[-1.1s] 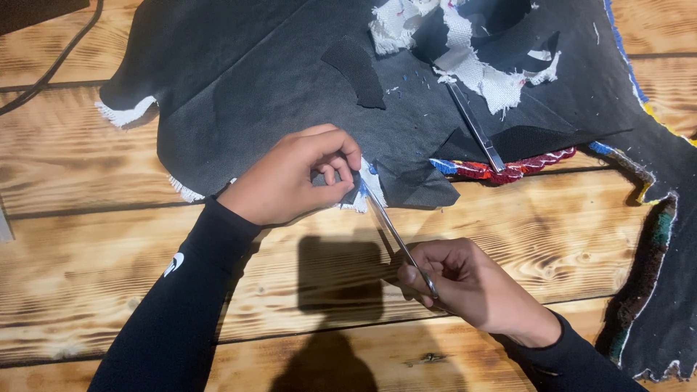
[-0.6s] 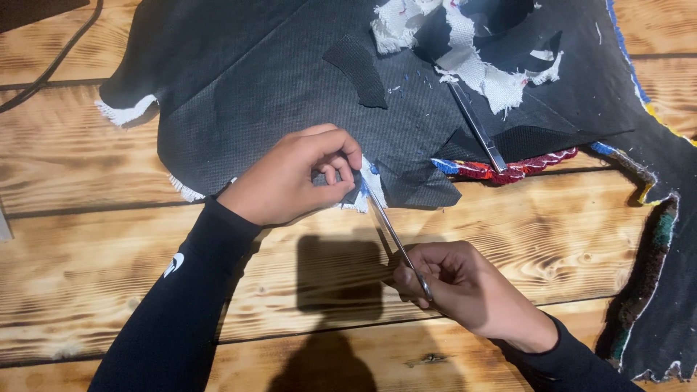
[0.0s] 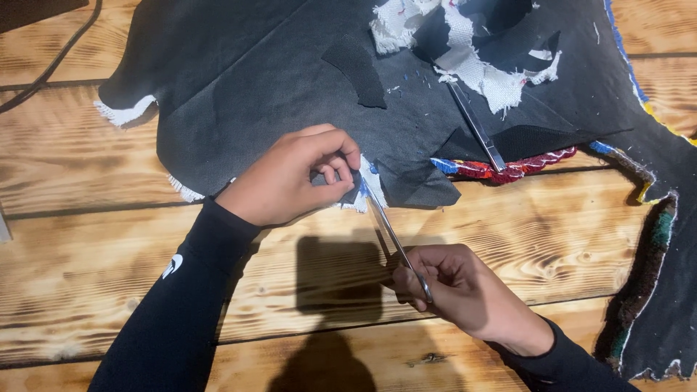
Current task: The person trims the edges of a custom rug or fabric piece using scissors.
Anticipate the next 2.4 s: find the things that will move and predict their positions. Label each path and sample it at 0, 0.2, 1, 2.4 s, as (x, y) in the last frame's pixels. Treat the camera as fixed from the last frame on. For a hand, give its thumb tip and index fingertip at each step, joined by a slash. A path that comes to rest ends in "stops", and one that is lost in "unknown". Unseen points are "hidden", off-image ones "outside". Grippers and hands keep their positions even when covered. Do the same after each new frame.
right hand: (410, 272)/(411, 297) (408, 269)/(407, 296) (408, 266)/(414, 294) (414, 270)/(405, 278)

